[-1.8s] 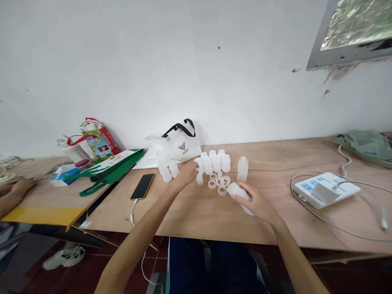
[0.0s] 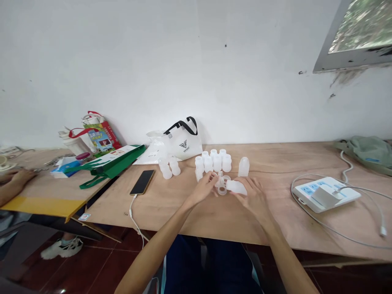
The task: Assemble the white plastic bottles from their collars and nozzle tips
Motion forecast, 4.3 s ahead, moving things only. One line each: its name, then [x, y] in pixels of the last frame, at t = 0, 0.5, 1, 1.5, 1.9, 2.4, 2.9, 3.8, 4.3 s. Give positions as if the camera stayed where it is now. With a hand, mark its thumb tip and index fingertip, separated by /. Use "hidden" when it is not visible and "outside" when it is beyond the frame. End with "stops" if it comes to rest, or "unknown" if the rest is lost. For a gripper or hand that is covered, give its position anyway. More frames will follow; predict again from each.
white plastic bottle: [236, 188] [253, 180] [261, 174] [238, 159] [233, 159] stops
white plastic bottle: [165, 168] [165, 168] [165, 168] [165, 168] [162, 166] [174, 169] [217, 215] [215, 206] [235, 196]
white plastic collar ring: hidden hidden hidden hidden hidden [164, 164] [208, 203] [205, 202] [225, 190]
clear plastic bottle cap: hidden hidden hidden hidden hidden [159, 162] [203, 197] [200, 199] [219, 186]
left hand: [220, 176]/[219, 181] [222, 181]/[226, 181] [217, 199]/[214, 183] [175, 177]/[164, 169] [167, 169]/[153, 161] [171, 170]/[163, 164] [202, 203]/[205, 191] [202, 198]/[203, 195] [225, 184]/[220, 176]
right hand: [231, 190]/[233, 182] [252, 180]/[258, 172] [269, 175]/[279, 167] [239, 156]/[242, 152] [236, 159]/[237, 153] [253, 175]/[251, 173] [212, 209]/[210, 199] [209, 209]/[209, 202] [230, 199]/[230, 192]

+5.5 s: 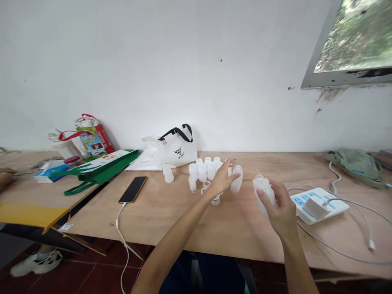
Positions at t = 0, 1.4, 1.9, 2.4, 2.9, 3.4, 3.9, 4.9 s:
white plastic bottle: [264, 196] [253, 198] [231, 208] [233, 214] [230, 210] [234, 209] stops
white plastic collar ring: [260, 183] [246, 189] [222, 205] [209, 195] [221, 199] [225, 198] stops
clear nozzle tip: [258, 176] [242, 186] [216, 203] [205, 193] [187, 168] [191, 168] stops
left hand: [240, 175]/[239, 161] [234, 176]/[236, 171] [222, 204]/[222, 204] [206, 194]/[207, 197] [184, 168]/[185, 172] [187, 172]/[191, 174] stops
right hand: [258, 190]/[262, 183] [247, 193]/[246, 189] [225, 210]/[224, 206] [227, 208]/[223, 202] [223, 204]/[223, 199] [227, 203]/[224, 198] stops

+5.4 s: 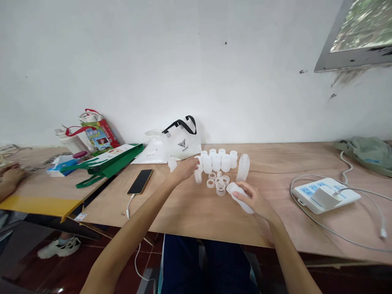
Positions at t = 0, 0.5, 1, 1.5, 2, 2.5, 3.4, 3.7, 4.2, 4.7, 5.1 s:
white plastic bottle: [241, 198] [241, 199] [241, 198] [241, 199] [241, 199] [240, 199] [233, 196] [253, 183] [269, 173] [237, 164] [233, 162]
white plastic collar ring: [232, 188] [231, 189] [231, 188] [231, 189] [231, 189] [230, 189] [222, 192] [212, 180] hidden hidden hidden
left hand: [196, 166]/[198, 168] [195, 167]/[199, 169] [194, 170]/[196, 169] [195, 169]/[197, 166] [195, 167]/[196, 165] [196, 170]/[198, 168] [226, 191]/[225, 191] [216, 179]/[214, 184] [216, 182]/[219, 181] [216, 197]/[220, 194] [214, 207]/[216, 208]
right hand: [233, 193]/[230, 188] [232, 193]/[230, 189] [233, 193]/[230, 189] [233, 193]/[229, 188] [232, 193]/[230, 189] [232, 194]/[229, 190] [226, 199]/[228, 190] [247, 183]/[252, 175] [268, 174]/[277, 167] [240, 165]/[240, 161] [238, 162]/[240, 162]

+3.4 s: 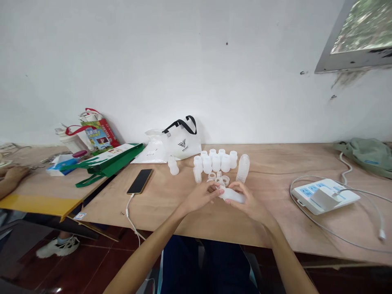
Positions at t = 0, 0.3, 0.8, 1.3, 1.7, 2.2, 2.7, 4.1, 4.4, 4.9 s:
white plastic bottle: [233, 196] [252, 183] [268, 173] [237, 164] [233, 162] stops
white plastic bottle: [173, 166] [173, 166] [173, 166] [173, 166] [173, 166] [173, 166] [173, 166] [173, 166] [171, 164] [179, 181]
white plastic collar ring: [222, 192] [212, 180] hidden hidden hidden hidden hidden hidden hidden hidden
left hand: [226, 191]/[225, 191] [216, 179]/[214, 184] [216, 182]/[219, 181] [216, 197]/[220, 194] [214, 207]/[216, 208] [217, 202]/[218, 202] [216, 201]/[219, 199] [173, 172]/[165, 168] [180, 164]/[165, 159] [178, 178]/[171, 174]
right hand: [226, 199]/[228, 190] [247, 183]/[253, 176] [268, 174]/[277, 167] [240, 165]/[240, 161] [238, 162]/[240, 162] [264, 163]/[267, 158] [224, 196]/[219, 193] [224, 199]/[221, 186] [224, 200]/[220, 187] [219, 200]/[216, 191]

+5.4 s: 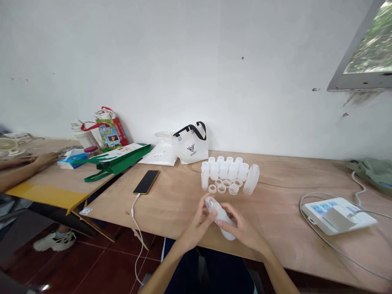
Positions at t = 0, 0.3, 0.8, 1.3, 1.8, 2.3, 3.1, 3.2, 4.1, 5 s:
white plastic bottle: [223, 221] [221, 217] [221, 216] [222, 214] [222, 214] [231, 214] [224, 220] [226, 218] [265, 213] [261, 211]
white plastic collar ring: [214, 207] [210, 210] [213, 208] [213, 208] [214, 206] [222, 203] [214, 213] [215, 212] [257, 196] [250, 196]
clear plastic bottle cap: [210, 202] [205, 207] [209, 205] [208, 204] [207, 203] [199, 203] [202, 211] [202, 211] hidden hidden
clear nozzle tip: hidden hidden hidden hidden hidden [217, 197] [210, 209] [211, 210] [204, 163] [205, 165]
left hand: [216, 211]/[214, 196] [213, 206]/[212, 206] [214, 209]/[215, 203] [212, 207]/[212, 199] [210, 203]/[211, 200] [199, 198]/[203, 194] [213, 207]/[213, 211] [215, 208]/[213, 210] [203, 165]/[204, 165] [205, 168]/[205, 163]
right hand: [217, 222]/[214, 211] [216, 221]/[214, 214] [217, 220]/[215, 211] [216, 218]/[212, 209] [218, 216]/[218, 203] [224, 210]/[222, 202] [220, 223]/[217, 213] [220, 222]/[217, 212] [261, 201]/[251, 197] [254, 200]/[246, 195]

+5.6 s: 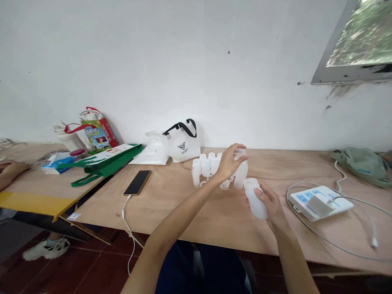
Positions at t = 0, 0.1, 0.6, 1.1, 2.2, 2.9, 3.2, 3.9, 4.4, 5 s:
white plastic bottle: [255, 198] [258, 197] [261, 196] [243, 202] [239, 160] stops
white plastic collar ring: [251, 184] [253, 183] [256, 181] [235, 189] hidden hidden hidden hidden hidden hidden
clear plastic bottle cap: [240, 154] [244, 156] [243, 162] stops
left hand: [247, 156]/[247, 149] [250, 160]/[252, 152] [250, 163]/[246, 152] [237, 183]/[239, 182] [216, 188]/[220, 185] [193, 206]/[197, 206] [185, 199]/[188, 200] [184, 198]/[185, 193] stops
right hand: [253, 188]/[247, 186] [256, 187]/[249, 182] [260, 185]/[252, 181] [241, 189]/[239, 184] [237, 164]/[239, 161] [264, 177]/[268, 171] [229, 203]/[224, 204] [227, 204]/[222, 205] stops

